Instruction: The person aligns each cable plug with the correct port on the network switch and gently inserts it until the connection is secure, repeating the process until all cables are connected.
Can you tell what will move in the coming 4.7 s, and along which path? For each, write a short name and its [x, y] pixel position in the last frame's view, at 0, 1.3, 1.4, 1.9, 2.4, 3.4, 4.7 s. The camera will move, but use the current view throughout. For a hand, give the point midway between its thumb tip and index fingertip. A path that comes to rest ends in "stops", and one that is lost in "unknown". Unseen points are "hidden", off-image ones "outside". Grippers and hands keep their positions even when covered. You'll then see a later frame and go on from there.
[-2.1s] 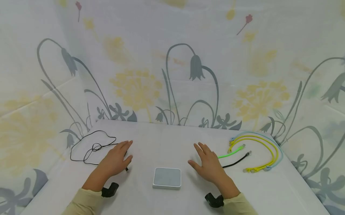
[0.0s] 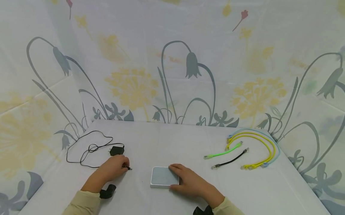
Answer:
left hand: [130, 169] [145, 173] [146, 174] [149, 174] stops

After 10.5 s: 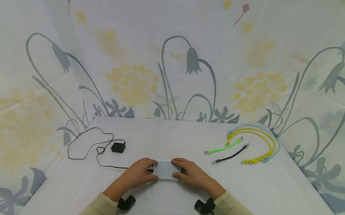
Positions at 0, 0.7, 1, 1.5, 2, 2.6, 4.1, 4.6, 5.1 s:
white and gray network switch: [167, 171] [166, 169] [164, 169] [163, 170] [163, 170] [161, 164] [158, 161] stops
left hand: [160, 170] [158, 168] [156, 166] [155, 165] [156, 164] [158, 155] [161, 160] [161, 160] unknown
right hand: [173, 167] [176, 166] [174, 170] [173, 172] [172, 172] [169, 167] [166, 167] [176, 160] [189, 156]

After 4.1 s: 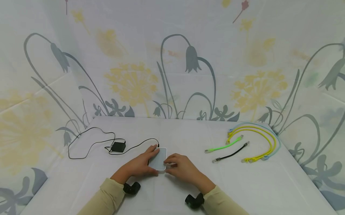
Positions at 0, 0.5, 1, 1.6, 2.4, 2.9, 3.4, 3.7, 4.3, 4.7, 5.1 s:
short black ethernet cable: [232, 155] [232, 155] [232, 155] [232, 155] [232, 155] [232, 155] [231, 155] [233, 154] [230, 155] [228, 155] [223, 157]
right hand: [167, 165] [176, 159] [189, 155] [199, 155] [209, 155] [215, 159] [219, 160] [219, 160] [214, 159] [210, 159] [205, 159]

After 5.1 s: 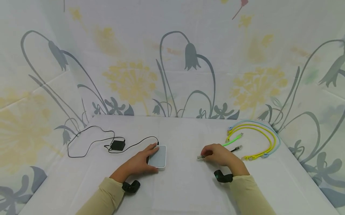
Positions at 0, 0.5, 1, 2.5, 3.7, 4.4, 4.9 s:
short black ethernet cable: [220, 154] [216, 156] [212, 158] [200, 160] [194, 162] stops
right hand: [204, 157] [198, 157] [195, 159] [183, 160] [177, 162] stops

